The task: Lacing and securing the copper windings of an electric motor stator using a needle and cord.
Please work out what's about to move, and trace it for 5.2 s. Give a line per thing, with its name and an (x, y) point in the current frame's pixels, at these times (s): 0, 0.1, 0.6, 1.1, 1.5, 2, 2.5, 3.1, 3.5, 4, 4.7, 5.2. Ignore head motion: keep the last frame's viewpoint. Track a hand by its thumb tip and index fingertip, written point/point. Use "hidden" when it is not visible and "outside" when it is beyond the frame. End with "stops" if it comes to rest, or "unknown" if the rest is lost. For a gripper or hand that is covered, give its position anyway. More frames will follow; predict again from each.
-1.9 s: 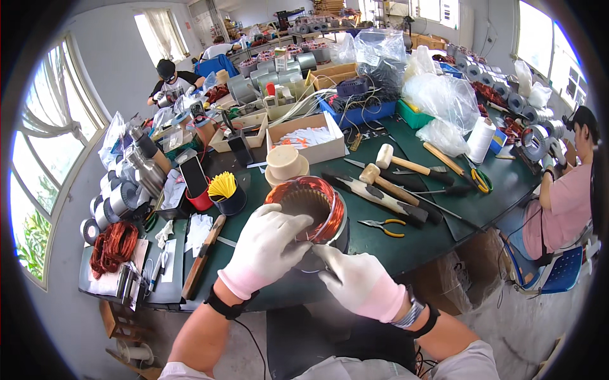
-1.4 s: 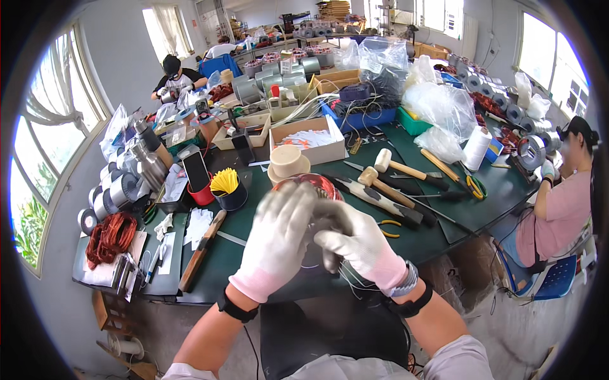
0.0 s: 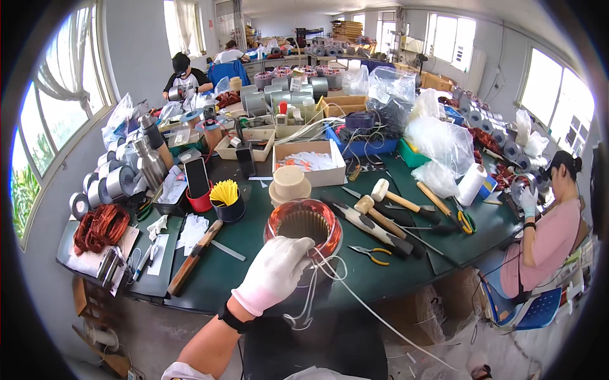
motor stator with copper windings: (304, 236) (298, 236) (305, 236) (302, 240) (305, 250) (315, 264) (305, 250) (303, 235) (299, 232) (303, 239) stops
white lacing cord: (357, 296) (346, 297) (367, 288) (381, 326) (355, 309) (339, 286) (324, 283) (321, 279) (307, 295) (316, 270) (323, 278) (314, 274)
metal lacing needle: hidden hidden hidden hidden hidden hidden hidden hidden hidden hidden (343, 270) (325, 269)
left hand: (306, 262)/(311, 246) (302, 264)/(307, 248) (307, 269)/(315, 254) (322, 279)/(330, 262) (317, 286)/(328, 274) (317, 285)/(327, 278) (307, 294)/(319, 278) (302, 268)/(314, 261) (299, 262)/(309, 254) (300, 269)/(307, 261) (294, 258)/(302, 238) (291, 256)/(306, 239)
right hand: (450, 342)/(452, 340) (447, 332)/(448, 330) (441, 330)/(439, 325) (461, 297)/(459, 290) (381, 306)/(373, 303) (371, 277)/(358, 268) (348, 294)/(329, 281) (325, 312)/(315, 309) (332, 265)/(320, 267) (338, 275)/(327, 288) (351, 286)/(351, 272) (337, 284)/(337, 271)

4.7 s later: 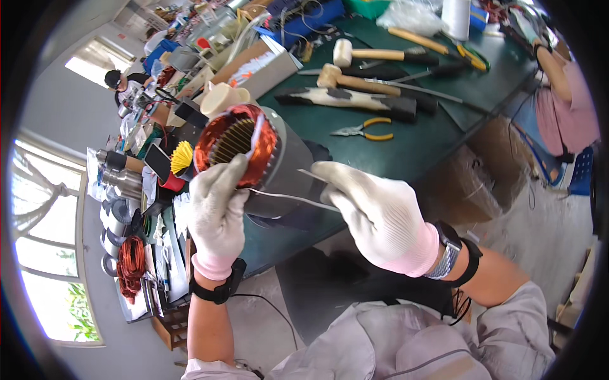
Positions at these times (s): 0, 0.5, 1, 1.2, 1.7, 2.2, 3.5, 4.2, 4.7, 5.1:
motor stator with copper windings: (252, 160) (251, 159) (245, 156) (247, 157) (241, 159) (243, 160) (243, 164) (242, 159) (231, 160) (236, 159)
white lacing cord: (290, 198) (277, 197) (259, 186) (266, 224) (298, 245) (275, 190) (328, 191) (393, 196) (305, 229) (266, 207)
metal lacing needle: (310, 174) (285, 185) (257, 167) (245, 159) (215, 140) (277, 185) hidden hidden hidden hidden
left hand: (248, 188)/(240, 159) (245, 187)/(244, 157) (253, 191)/(241, 147) (250, 192)/(240, 146) (246, 182)/(205, 123) (259, 189)/(235, 147) (266, 189)/(253, 160) (264, 188)/(259, 156) (266, 193)/(261, 166) (267, 202)/(256, 171)
right hand: (338, 192)/(323, 173) (317, 196)/(301, 179) (286, 202)/(280, 191) (283, 207)/(276, 190) (253, 195)/(239, 144) (298, 202)/(293, 199) (380, 232)/(370, 225) (489, 180)/(484, 172) (232, 181)/(236, 184) (266, 188)/(276, 215)

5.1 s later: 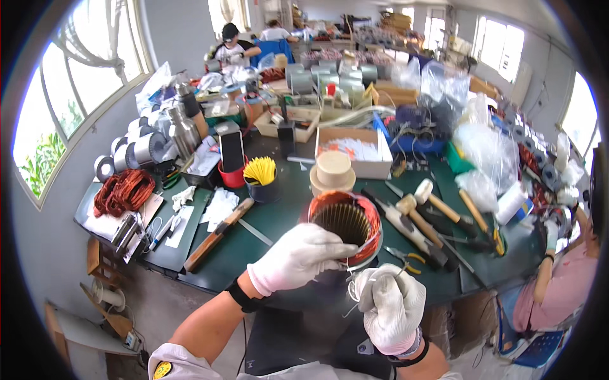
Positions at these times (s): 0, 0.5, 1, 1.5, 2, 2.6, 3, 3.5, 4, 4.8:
motor stator with copper windings: (344, 230) (343, 236) (346, 244) (346, 244) (349, 235) (346, 233) (346, 237) (345, 228) (327, 234) (348, 233)
white lacing cord: (352, 280) (353, 280) (345, 283) (354, 294) (344, 278) (359, 283) (370, 275) (383, 276) (340, 284) (393, 321)
left hand: (340, 271)/(355, 250) (337, 269)/(350, 248) (335, 259)/(340, 232) (329, 257)/(338, 236) (328, 257)/(347, 234) (336, 260)/(356, 211) (344, 267)/(355, 239) (348, 264)/(356, 241) (339, 267)/(348, 247) (344, 271)/(358, 253)
right hand: (380, 278)/(362, 291) (337, 333)/(341, 318) (393, 268)/(379, 253) (378, 256)/(365, 246) (351, 288)/(354, 276) (371, 269)/(365, 265) (379, 295)/(382, 274) (429, 343)/(425, 338) (442, 329)/(443, 322) outside

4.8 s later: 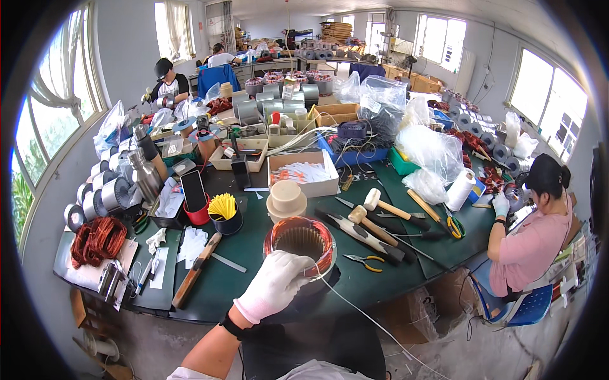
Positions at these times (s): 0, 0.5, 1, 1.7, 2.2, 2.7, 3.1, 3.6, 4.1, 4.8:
white lacing cord: (371, 318) (318, 293) (308, 289) (339, 310) (386, 349) (313, 291) (345, 322) (337, 300) (341, 305) (359, 312)
metal lacing needle: hidden hidden (300, 328) hidden hidden (320, 278) (323, 270) (327, 260) (337, 279) hidden
left hand: (305, 283)/(312, 266) (302, 278)/(306, 261) (299, 280)/(300, 265) (299, 278)/(309, 261) (285, 277)/(295, 258) (291, 276)/(297, 253) (296, 280)/(302, 260) (303, 275)/(313, 235) (299, 276)/(307, 248) (274, 258)/(275, 231)
right hand: (473, 375)/(473, 376) (321, 319)/(311, 316) (332, 276)/(333, 296) (324, 266)/(320, 251) (332, 285)/(331, 269) (331, 292)/(331, 285) (313, 283)/(321, 272) (344, 273)/(341, 269) (344, 292)/(341, 275) (446, 344)/(447, 343)

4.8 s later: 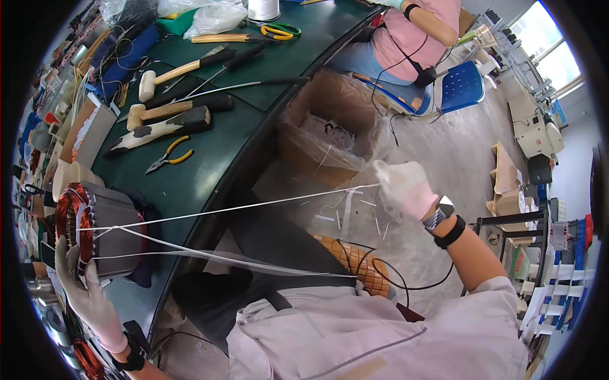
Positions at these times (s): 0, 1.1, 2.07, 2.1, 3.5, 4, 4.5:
motor stator with copper windings: (100, 231) (100, 231) (100, 232) (100, 230) (91, 236) (84, 241) (86, 242)
white lacing cord: (228, 211) (197, 274) (202, 252) (198, 264) (221, 240) (209, 205) (200, 252)
left hand: (84, 262)/(62, 238) (82, 259)/(63, 235) (79, 257)/(62, 235) (78, 257)/(62, 235) (104, 268)/(82, 244) (105, 272)/(83, 247) (103, 266)/(84, 241)
right hand: (379, 175)/(378, 172) (347, 284)/(347, 278) (352, 269)/(349, 262) (355, 276)/(353, 270) (409, 175)/(406, 168) (347, 168)/(342, 163) (277, 241)/(267, 244)

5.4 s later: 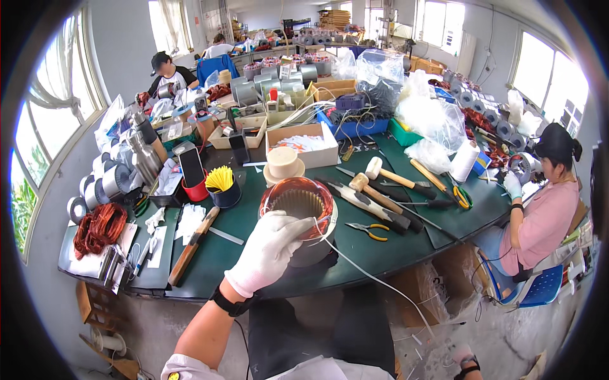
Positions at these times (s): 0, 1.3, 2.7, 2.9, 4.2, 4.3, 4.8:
white lacing cord: (371, 276) (322, 255) (322, 251) (310, 256) (318, 270) (319, 272) (316, 253)
metal lacing needle: hidden hidden (299, 274) (296, 274) (305, 248) (304, 246) hidden
left hand: (298, 245)/(312, 222) (289, 244)/(307, 221) (309, 249)/(318, 227) (304, 248)/(312, 224) (292, 244)/(301, 225) (292, 245)/(301, 226) (298, 242)/(309, 206)
right hand: (450, 350)/(451, 349) (329, 232)/(320, 215) (343, 250)/(329, 260) (339, 241)/(324, 257) (308, 259)/(316, 243) (310, 257)/(318, 242) (332, 244)/(329, 239)

